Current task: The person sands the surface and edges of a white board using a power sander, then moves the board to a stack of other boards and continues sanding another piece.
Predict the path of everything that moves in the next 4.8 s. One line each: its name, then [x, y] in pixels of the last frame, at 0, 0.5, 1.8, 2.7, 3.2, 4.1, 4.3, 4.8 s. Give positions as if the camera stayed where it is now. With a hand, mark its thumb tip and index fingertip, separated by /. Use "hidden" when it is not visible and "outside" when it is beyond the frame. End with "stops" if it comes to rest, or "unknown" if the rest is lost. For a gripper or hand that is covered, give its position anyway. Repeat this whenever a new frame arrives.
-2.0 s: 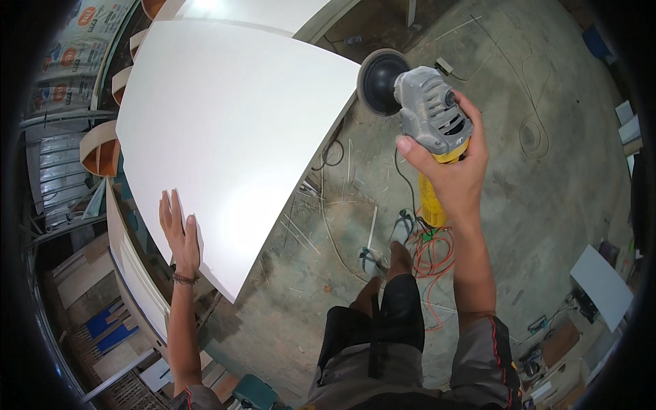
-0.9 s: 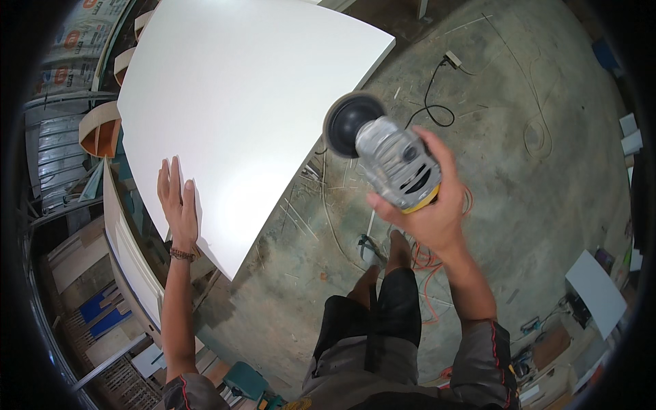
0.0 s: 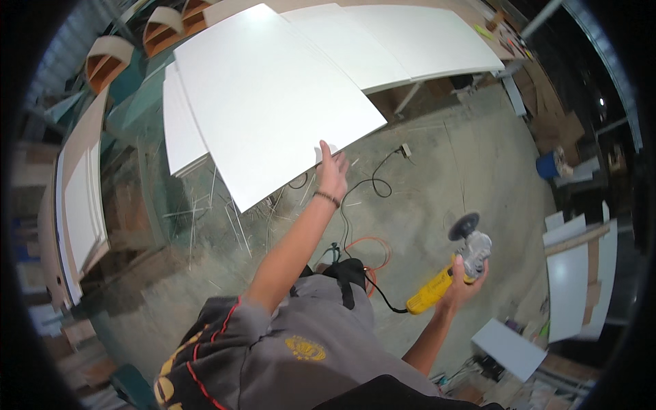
yellow and grey power sander: [456, 272] [479, 279] [472, 275] [467, 294] [470, 277] [469, 286] stops
white rectangular board: [269, 100] [259, 112] [226, 129] [236, 136] [220, 152] [255, 153] [252, 153] [233, 168]
left hand: [324, 146]/[332, 152] [289, 184]/[297, 184] [229, 216]/[235, 203] [161, 221]/[152, 228] [142, 185]/[127, 187] [146, 157]/[147, 171] [142, 155]/[143, 169] [132, 173]/[136, 184]
right hand: [460, 259]/[481, 255] [491, 263]/[508, 258] [491, 256]/[486, 252] [495, 278]/[491, 274] [496, 268]/[492, 257] [497, 276]/[492, 268] [492, 274]/[488, 268] [493, 271]/[487, 264]

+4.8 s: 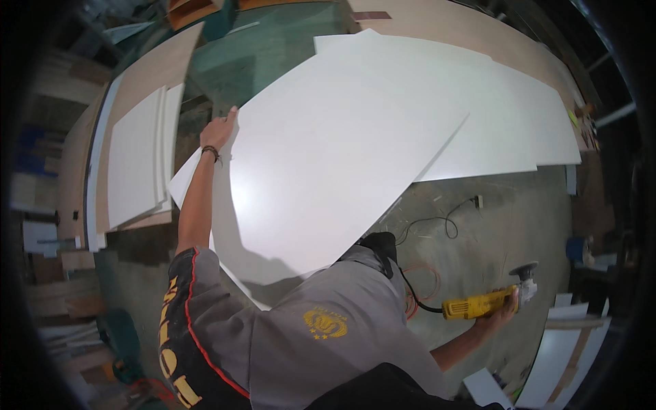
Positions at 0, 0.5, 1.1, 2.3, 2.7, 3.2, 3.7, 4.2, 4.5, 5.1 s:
yellow and grey power sander: [492, 301] [496, 293] [481, 296] [394, 319] [390, 343] [365, 340] [379, 326] [451, 295] [460, 289] [401, 254]
white rectangular board: [323, 149] [273, 180] [199, 209] [156, 200] [158, 190] [147, 192] [137, 164] [154, 162] stops
left hand: [235, 109]/[227, 122] [181, 175]/[180, 186] [134, 242]/[140, 247] [120, 242]/[127, 250] [120, 232]/[122, 240] [154, 277]/[165, 275] [139, 236]/[130, 248] [329, 298]/[328, 286] [344, 306]/[341, 295] [302, 184]/[303, 177]
right hand: [516, 292]/[512, 289] [520, 286]/[515, 282] [508, 295]/[509, 284] [421, 329]/[431, 314] [421, 356]/[433, 343] [398, 353]/[411, 341] [404, 317]/[423, 312] [450, 285]/[472, 291] [458, 280]/[478, 286] [382, 262]/[420, 250]

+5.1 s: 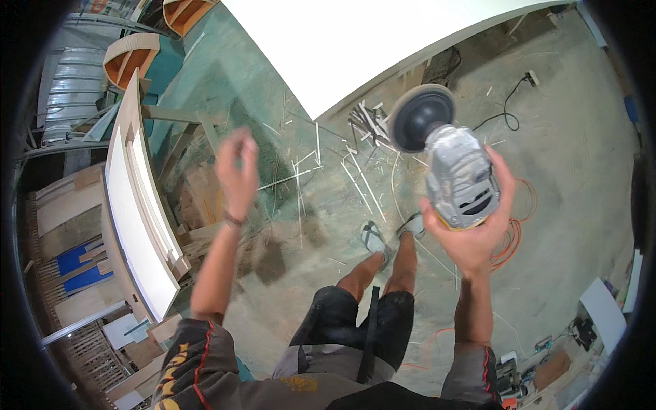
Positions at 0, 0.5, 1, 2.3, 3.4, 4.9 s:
yellow and grey power sander: [457, 172] [374, 174] [365, 171] [389, 157] [436, 120] [526, 84]
left hand: [257, 147]/[255, 138] [336, 9]/outside [337, 9]/outside [333, 8]/outside [331, 16]/outside [340, 11]/outside
right hand: [431, 204]/[489, 149] [363, 205]/[404, 148] [357, 202]/[395, 144] [369, 190]/[416, 132] [408, 150]/[460, 97] [505, 103]/[541, 72]

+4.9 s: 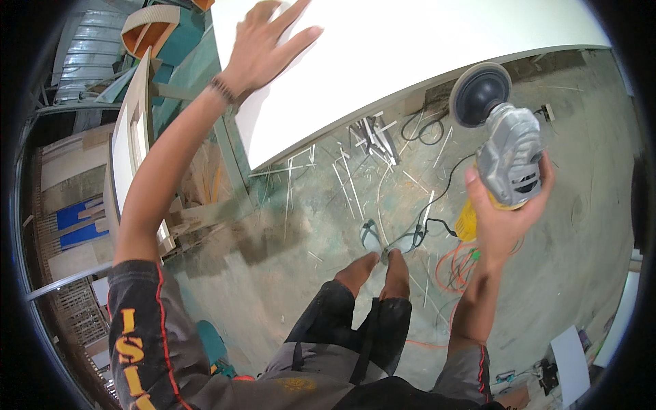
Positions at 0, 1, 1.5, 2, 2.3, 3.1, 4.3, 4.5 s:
yellow and grey power sander: [506, 154] [456, 163] [428, 168] [475, 146] [448, 156] [545, 118] [527, 123] [541, 116]

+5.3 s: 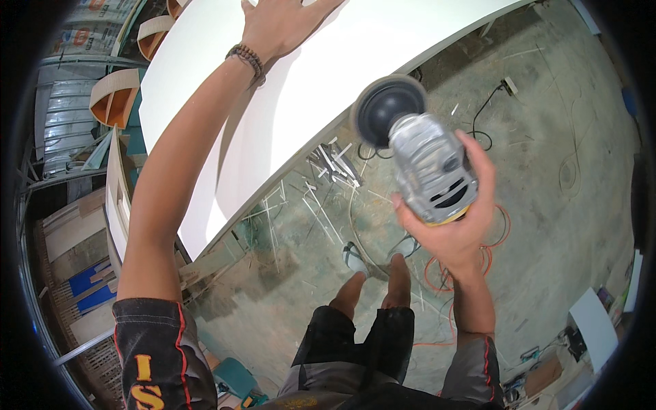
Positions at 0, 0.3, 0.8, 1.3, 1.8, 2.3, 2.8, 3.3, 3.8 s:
yellow and grey power sander: [430, 166] [397, 185] [405, 182] [434, 157] [461, 135] [512, 93] [541, 82] [488, 126] [507, 107]
right hand: [406, 198]/[464, 130] [381, 219]/[431, 150] [383, 215]/[437, 147] [404, 190]/[465, 127] [431, 166]/[488, 107] [485, 113]/[527, 74] [519, 95]/[550, 69] [465, 160]/[511, 94] [482, 139]/[526, 85]

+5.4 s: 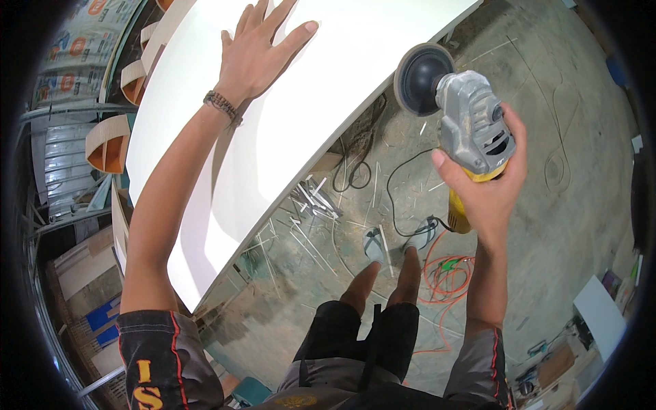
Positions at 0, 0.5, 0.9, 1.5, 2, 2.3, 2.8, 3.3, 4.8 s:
yellow and grey power sander: [472, 127] [439, 151] [495, 95] [494, 90] [530, 58] [529, 57] [489, 95] [488, 111] [615, 319]
right hand: [440, 156]/[490, 102] [417, 185]/[465, 117] [471, 117]/[510, 74] [475, 120]/[509, 67] [514, 69]/[534, 48] [514, 71]/[534, 46] [475, 127]/[507, 67] [467, 145]/[507, 80] unknown

